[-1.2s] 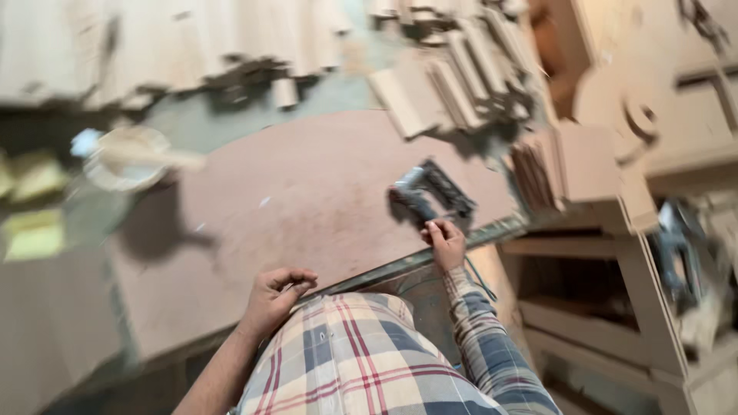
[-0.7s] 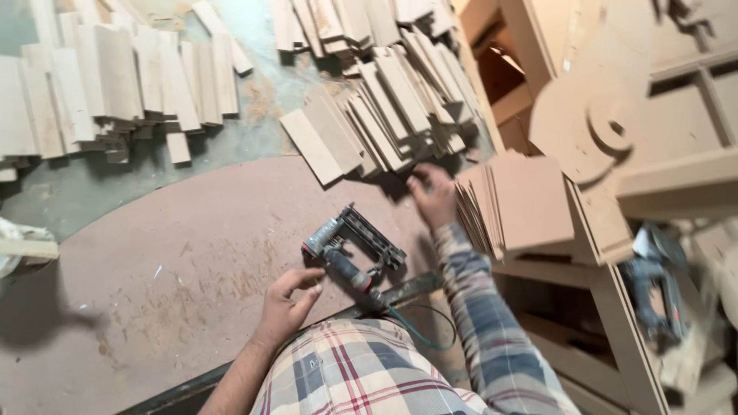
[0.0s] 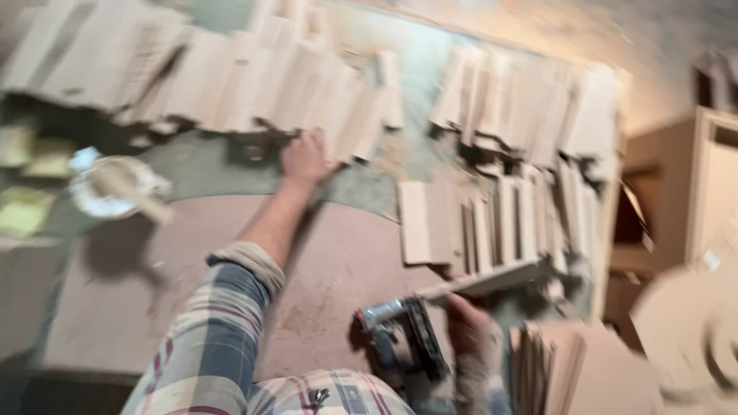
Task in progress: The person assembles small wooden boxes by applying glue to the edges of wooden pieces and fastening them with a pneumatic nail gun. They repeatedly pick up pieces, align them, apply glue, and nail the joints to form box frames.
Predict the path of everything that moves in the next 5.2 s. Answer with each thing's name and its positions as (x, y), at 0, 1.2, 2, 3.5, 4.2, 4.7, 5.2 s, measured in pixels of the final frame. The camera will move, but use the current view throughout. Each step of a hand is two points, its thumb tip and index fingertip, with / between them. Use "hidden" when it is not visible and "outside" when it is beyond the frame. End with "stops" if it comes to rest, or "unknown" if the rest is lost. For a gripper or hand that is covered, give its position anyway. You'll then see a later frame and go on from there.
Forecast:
flat wooden slat: (484, 280) (318, 335) (279, 330) (273, 329) (284, 317) stops
pale wooden slat: hidden (204, 336) (273, 330) (265, 329) (273, 317) stops
left hand: (339, 158)/(318, 136) (215, 339)/(218, 321) (250, 347)/(259, 316) (247, 350)/(246, 319) (262, 317)/(269, 302) (260, 314)/(269, 303) (264, 311)/(270, 302)
right hand: (457, 292)/(456, 287) (303, 331)/(301, 312) (270, 337)/(269, 310) (264, 335)/(269, 329) (262, 331)/(271, 327) (263, 333)/(273, 324) (259, 337)/(266, 328)

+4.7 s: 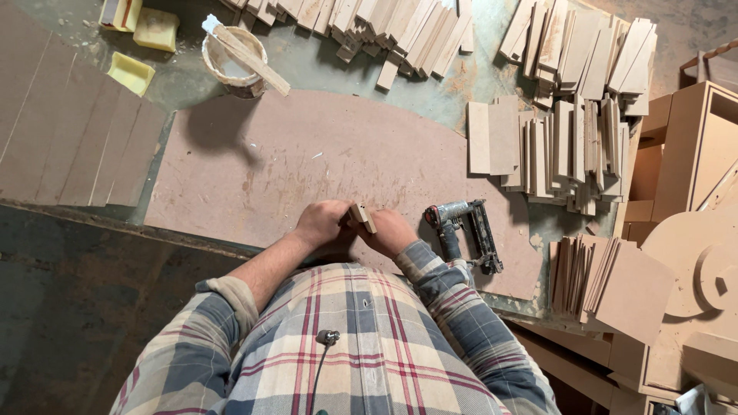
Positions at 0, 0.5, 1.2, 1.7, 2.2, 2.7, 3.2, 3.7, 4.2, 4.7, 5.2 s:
flat wooden slat: (367, 218) (367, 219) (388, 208) (360, 218) (255, 246) (246, 239) (271, 218) (337, 191) (344, 193) (360, 198) (377, 203)
pale wooden slat: (357, 216) (358, 217) (387, 214) (353, 216) (249, 245) (240, 237) (268, 215) (334, 187) (341, 188) (355, 195) (373, 202)
wooden glue spreader stick: (247, 55) (247, 55) (247, 55) (247, 55) (247, 55) (257, 69) (315, 163) (375, 206) (367, 218) (428, 185) (399, 171)
left hand: (343, 215)/(352, 206) (345, 214)/(351, 206) (351, 224)/(351, 207) (338, 218)/(344, 202) (243, 249)/(236, 237) (232, 253)/(226, 239) (262, 235)/(254, 220) (324, 200)/(318, 187) (326, 200)/(323, 188) (339, 201)/(342, 186) (354, 196)/(362, 179)
right hand: (353, 226)/(359, 222) (353, 227)/(355, 223) (381, 213)/(380, 210) (355, 230)/(347, 221) (308, 84)/(319, 66) (310, 75)/(304, 76) (365, 165)/(354, 155) (406, 234)/(398, 208) (403, 248)/(394, 222) (398, 218)/(423, 171) (387, 183)/(395, 160)

